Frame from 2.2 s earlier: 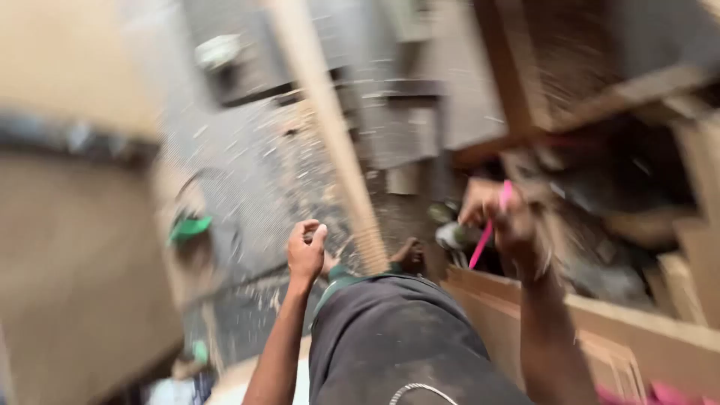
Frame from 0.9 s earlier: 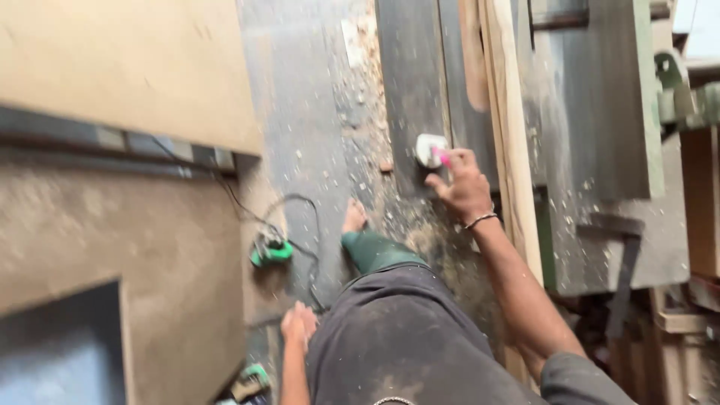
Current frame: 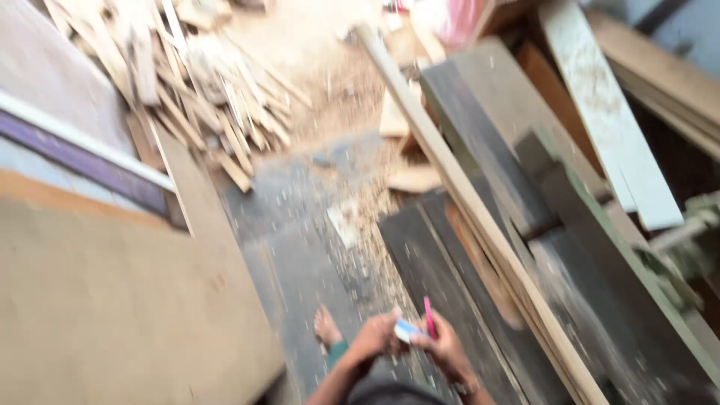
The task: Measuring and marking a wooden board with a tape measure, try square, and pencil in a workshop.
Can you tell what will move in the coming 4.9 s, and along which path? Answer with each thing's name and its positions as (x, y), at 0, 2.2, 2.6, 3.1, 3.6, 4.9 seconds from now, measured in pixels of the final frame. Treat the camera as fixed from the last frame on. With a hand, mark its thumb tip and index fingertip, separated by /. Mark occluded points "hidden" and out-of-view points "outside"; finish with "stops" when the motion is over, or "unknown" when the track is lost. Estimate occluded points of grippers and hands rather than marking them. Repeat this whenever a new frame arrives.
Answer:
pink pen: (430, 318) hidden (462, 192) (413, 120) (426, 149) outside
tape measure: (406, 331) hidden (466, 220) (422, 144) (430, 174) outside
long wooden board: (484, 219) (411, 155) (410, 143) (408, 277) stops
left hand: (397, 314)/(405, 333) (387, 103)/(400, 125) (382, 102)/(401, 124) (359, 151)/(370, 167) (346, 175)/(349, 183) outside/(623, 394)

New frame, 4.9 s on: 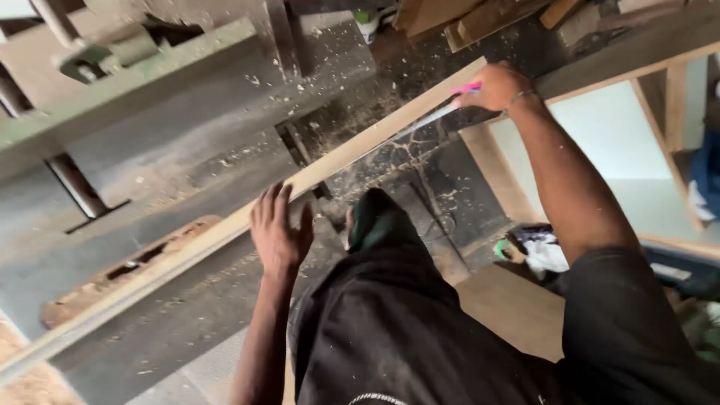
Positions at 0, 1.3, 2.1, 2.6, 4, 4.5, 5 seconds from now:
pink pen: (466, 89) (484, 57) (492, 35) (502, 59) hidden hidden hidden
tape measure: (472, 97) (491, 61) (498, 61) (520, 48) hidden hidden hidden
left hand: (299, 211)/(283, 195) (458, 123)/(436, 85) (453, 130)/(437, 87) (450, 131)/(435, 87) (431, 117)/(423, 88) unknown
right hand: (455, 112)/(467, 95) (481, 72)/(488, 62) (479, 37)/(492, 40) (485, 47)/(471, 67) unknown

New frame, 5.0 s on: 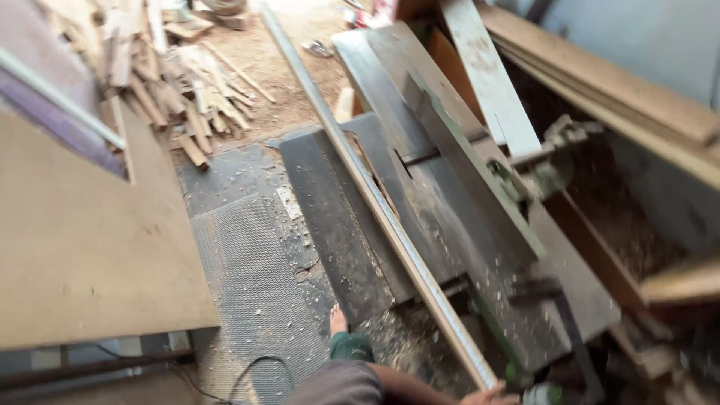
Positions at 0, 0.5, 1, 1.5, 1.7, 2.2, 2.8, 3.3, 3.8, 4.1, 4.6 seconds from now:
pink pen: hidden outside outside outside outside outside outside outside (464, 404) (441, 382) (465, 379)
tape measure: hidden outside outside outside outside outside outside outside (444, 397) (434, 380) (462, 339)
left hand: outside/(524, 401) outside outside outside outside outside (439, 346)/(440, 320) (398, 279)/(385, 270) (363, 223)/(362, 224) (376, 251)/(362, 246) (462, 339)/(491, 315)
right hand: (577, 403)/(574, 391) outside outside outside outside outside outside outside (447, 386)/(442, 392) (429, 365)/(425, 372) (456, 346)/(455, 346)

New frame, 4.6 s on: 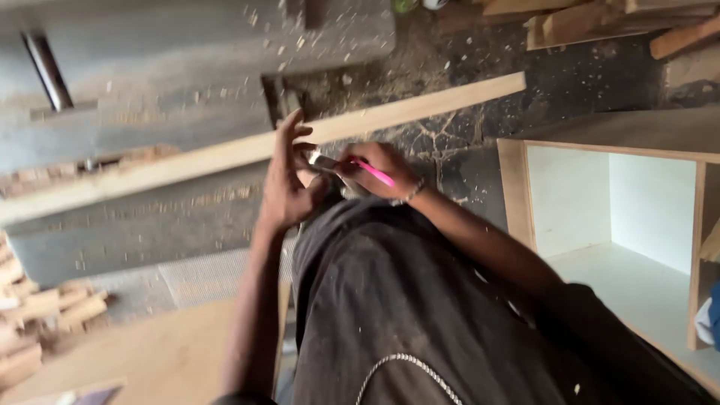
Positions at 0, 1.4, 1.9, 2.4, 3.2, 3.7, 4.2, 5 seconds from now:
pink pen: (375, 172) (560, 117) (529, 83) (516, 136) (519, 113) (523, 123) (581, 106) (554, 113)
tape measure: (332, 166) (343, 125) (319, 135) (341, 167) (337, 157) (330, 154) (333, 149) (333, 144)
left hand: (330, 176)/(311, 122) (347, 118)/(347, 129) (329, 135)/(330, 128) (357, 168)/(347, 149) (346, 150)/(343, 144) (330, 150)/(331, 149) (345, 139)/(342, 144) (348, 134)/(342, 140)
right hand: (339, 171)/(340, 166) (544, 88)/(541, 88) (495, 90)/(508, 61) (503, 131)/(510, 115) (496, 125)/(500, 101) (494, 135)/(503, 93) (570, 86)/(557, 80) (514, 109)/(514, 110)

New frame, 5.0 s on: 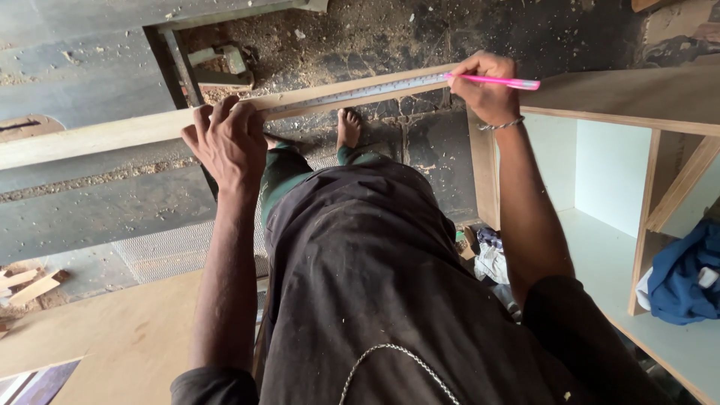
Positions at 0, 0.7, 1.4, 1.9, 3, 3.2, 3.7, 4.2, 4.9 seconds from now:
pink pen: (495, 80) (498, 80) (530, 72) (488, 77) (497, 71) (498, 71) (497, 71) (497, 69) (558, 54)
tape measure: (241, 119) (242, 120) (243, 117) (240, 117) (238, 115) (239, 115) (239, 114) (239, 112) (211, 92)
long wooden board: (180, 125) (182, 124) (185, 122) (182, 121) (179, 121) (180, 120) (179, 121) (181, 119) (152, 132)
left hand: (257, 107)/(253, 113) (255, 106)/(253, 114) (252, 103)/(255, 114) (253, 107)/(252, 112) (255, 102)/(254, 111) (253, 105)/(254, 111) (254, 104)/(255, 110) (254, 103)/(254, 110) (225, 78)/(204, 74)
right hand: (452, 76)/(453, 76) (458, 74)/(459, 75) (493, 55)/(497, 55) (449, 74)/(453, 73) (465, 71)/(460, 74) (465, 72)/(459, 75) (463, 75)/(458, 76) (464, 71)/(461, 75) (552, 13)/outside

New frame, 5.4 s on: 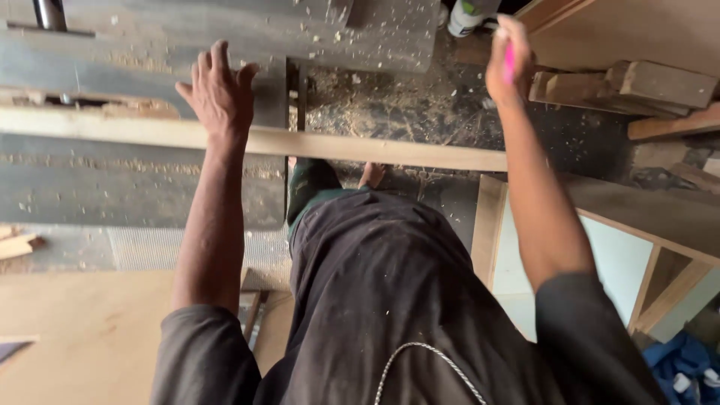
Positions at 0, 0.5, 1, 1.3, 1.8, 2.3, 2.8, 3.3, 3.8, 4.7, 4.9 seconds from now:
pink pen: (509, 62) (469, 55) (520, 253) (504, 266) (567, 249) (562, 234) (560, 206) (549, 194) (540, 194) (567, 214) (584, 200)
long wooden board: (253, 139) (253, 139) (253, 139) (253, 139) (253, 139) (253, 139) (253, 139) (253, 139) (253, 139) (294, 150) (293, 162)
dark metal try square: (351, 13) outside (519, 149) (513, 175) (504, 181) (496, 180) (501, 181) (500, 182) (502, 182) (592, 171) (604, 161)
left hand: (256, 68)/(227, 42) (279, 47)/(259, 26) (474, 135)/(465, 104) (489, 164)/(490, 131) (497, 165)/(498, 135) (496, 161)/(495, 132) (495, 162)/(497, 134) (496, 161)/(494, 133) (495, 161)/(497, 133) (444, 178)/(429, 148) (427, 174)/(431, 149)
right hand: (505, 34)/(505, 22) (455, 65)/(471, 46) (500, 223)/(514, 228) (488, 238)/(500, 248) (583, 225)/(576, 222) (562, 211)/(564, 206) (556, 187)/(555, 190) (545, 182)/(548, 180) (535, 183)/(536, 183) (550, 195)/(563, 197) (562, 184)/(576, 183)

